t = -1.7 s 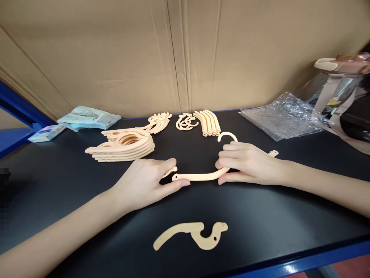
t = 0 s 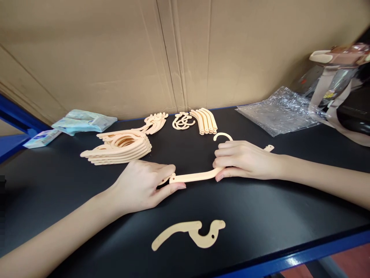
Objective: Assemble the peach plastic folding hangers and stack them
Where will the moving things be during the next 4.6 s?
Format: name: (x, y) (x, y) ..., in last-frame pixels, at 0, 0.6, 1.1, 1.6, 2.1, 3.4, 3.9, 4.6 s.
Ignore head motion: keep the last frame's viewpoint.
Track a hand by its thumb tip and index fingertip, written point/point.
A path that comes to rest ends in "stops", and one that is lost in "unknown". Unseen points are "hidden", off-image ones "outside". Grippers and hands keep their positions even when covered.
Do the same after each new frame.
peach hanger clip arm: (165, 181) (165, 177) (167, 179) (168, 178) (164, 178) (164, 186) (155, 146) (196, 163)
left hand: (182, 183)/(162, 186) (181, 182)/(161, 185) (181, 185)/(168, 180) (180, 183)/(167, 185) (181, 181)/(163, 184) (177, 185)/(179, 173) (169, 176)/(180, 181) (183, 180)/(188, 162)
right hand: (215, 179)/(223, 174) (216, 180)/(223, 173) (215, 180)/(222, 174) (216, 180)/(222, 174) (216, 181)/(223, 174) (217, 181)/(224, 174) (217, 177)/(222, 169) (215, 174)/(221, 165)

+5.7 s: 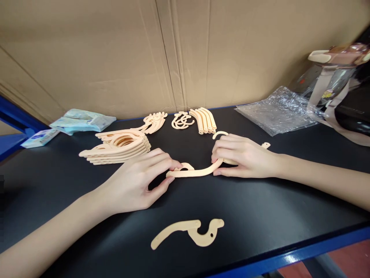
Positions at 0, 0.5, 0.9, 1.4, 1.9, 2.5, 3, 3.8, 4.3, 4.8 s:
peach folding hanger with hook: (212, 168) (219, 176) (220, 183) (209, 187) (190, 183) (173, 186) (177, 183) (157, 160) stops
peach hanger clip arm: (187, 166) (183, 169) (187, 165) (190, 158) (185, 149) (181, 152) (178, 147) (175, 149) (175, 147) (174, 146)
peach hanger clip arm: (191, 228) (191, 228) (191, 228) (191, 228) (191, 228) (244, 208) (237, 196) (218, 172) (231, 170) (220, 178)
left hand: (172, 175)/(183, 171) (162, 171)/(171, 174) (172, 169)/(176, 165) (177, 175)/(184, 160) (181, 178)/(184, 161) (168, 161)/(179, 156) (171, 162)/(181, 158) (201, 178)/(203, 181) (204, 180)/(207, 171) (207, 181)/(213, 177)
right hand: (214, 173)/(217, 167) (216, 152)/(228, 157) (220, 168)/(224, 167) (222, 179)/(219, 174) (226, 236)/(214, 196) (215, 187)/(217, 192) (222, 176)/(219, 165) (220, 172)/(224, 178) (218, 181)/(228, 177) (221, 192)/(235, 181)

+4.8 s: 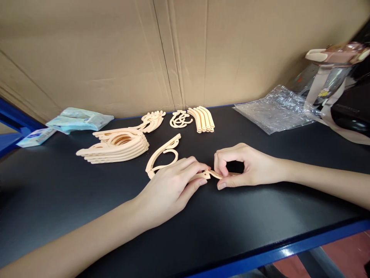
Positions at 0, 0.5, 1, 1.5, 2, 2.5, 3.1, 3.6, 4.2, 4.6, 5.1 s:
peach folding hanger with hook: (157, 158) (157, 159) (158, 158) (157, 158) (161, 158) (164, 164) (172, 164) (176, 165) (183, 175) (180, 172) (183, 171)
peach hanger clip arm: (171, 144) (172, 145) (172, 144) (171, 145) (175, 142) (173, 140) (173, 137) (174, 138) (179, 140) (181, 141) (185, 143)
peach hanger clip arm: (217, 176) (226, 176) (226, 173) (225, 171) (215, 164) (209, 162) (195, 172) (211, 178) (211, 179) (211, 175) (207, 161)
left hand: (204, 179)/(210, 175) (204, 179)/(210, 179) (205, 179)/(209, 178) (203, 179)/(209, 170) (206, 184)/(209, 180) (203, 187)/(218, 179) (204, 200)/(220, 188) (211, 201)/(222, 191) (188, 158)/(185, 138) (182, 155)/(182, 138) (184, 155)/(185, 140)
right hand: (218, 189)/(232, 179) (219, 194)/(232, 182) (215, 191)/(218, 175) (217, 190)/(217, 179) (217, 181)/(215, 180) (218, 179)/(208, 171) (219, 178)/(208, 183) (219, 184)/(208, 182) (218, 202)/(206, 181) (217, 187)/(205, 178) (215, 168)/(207, 163)

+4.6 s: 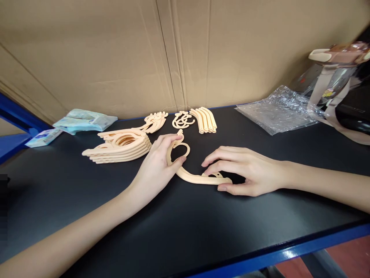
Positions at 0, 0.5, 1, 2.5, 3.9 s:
peach folding hanger with hook: (183, 172) (186, 171) (190, 173) (207, 176) (198, 175)
peach hanger clip arm: (184, 142) (187, 143) (197, 149) (190, 164) (184, 167)
peach hanger clip arm: (213, 175) (209, 161) (205, 160) (191, 178) (184, 180)
left hand: (184, 155)/(184, 138) (186, 155)/(187, 140) (181, 157)/(196, 153) (209, 194)/(204, 149) (232, 240)/(250, 208)
right hand: (219, 187)/(208, 178) (217, 168)/(209, 163) (216, 161)/(213, 160) (220, 182)/(201, 162) (216, 185)/(207, 161)

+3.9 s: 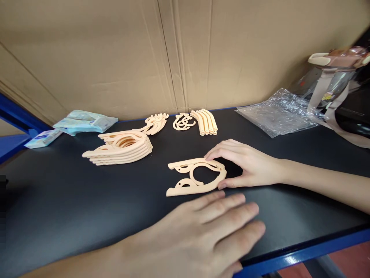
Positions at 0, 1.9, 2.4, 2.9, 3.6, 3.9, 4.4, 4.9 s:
peach folding hanger with hook: (199, 178) (140, 187) (136, 185) (131, 183) (116, 184) stops
peach hanger clip arm: (185, 169) hidden hidden hidden (107, 174) stops
peach hanger clip arm: (186, 182) (118, 193) (116, 192) (114, 191) (100, 188) stops
peach hanger clip arm: hidden hidden hidden hidden hidden hidden (149, 122) (152, 106)
left hand: (235, 245)/(253, 211) (136, 187)/(152, 175) unknown
right hand: (218, 187)/(208, 163) (219, 181)/(203, 151) (218, 180)/(204, 153) (217, 179)/(204, 154) (216, 170)/(203, 152) (217, 172)/(204, 153) stops

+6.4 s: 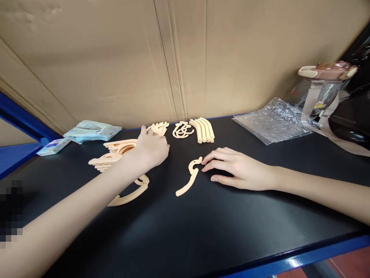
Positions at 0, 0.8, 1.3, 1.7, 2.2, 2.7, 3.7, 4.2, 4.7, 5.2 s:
peach hanger clip arm: (151, 130) (161, 124) (184, 157) (189, 161) (190, 162) (186, 164) (185, 165) (189, 171) (190, 172) (196, 181)
left hand: (168, 145)/(159, 144) (172, 137)/(161, 138) (171, 167)/(183, 162) (175, 178)/(178, 179) (177, 176)/(181, 178) (181, 173)/(183, 173) (182, 174)/(184, 177) (185, 177)/(186, 177) (185, 178)/(185, 179) (188, 183)/(192, 182)
right hand: (212, 180)/(203, 174) (212, 180)/(203, 174) (212, 175)/(206, 169) (212, 176)/(206, 169) (213, 175)/(208, 170) (213, 181)/(199, 168) (212, 180)/(200, 166) (213, 180)/(198, 165) (212, 180)/(200, 165) (213, 176)/(208, 173)

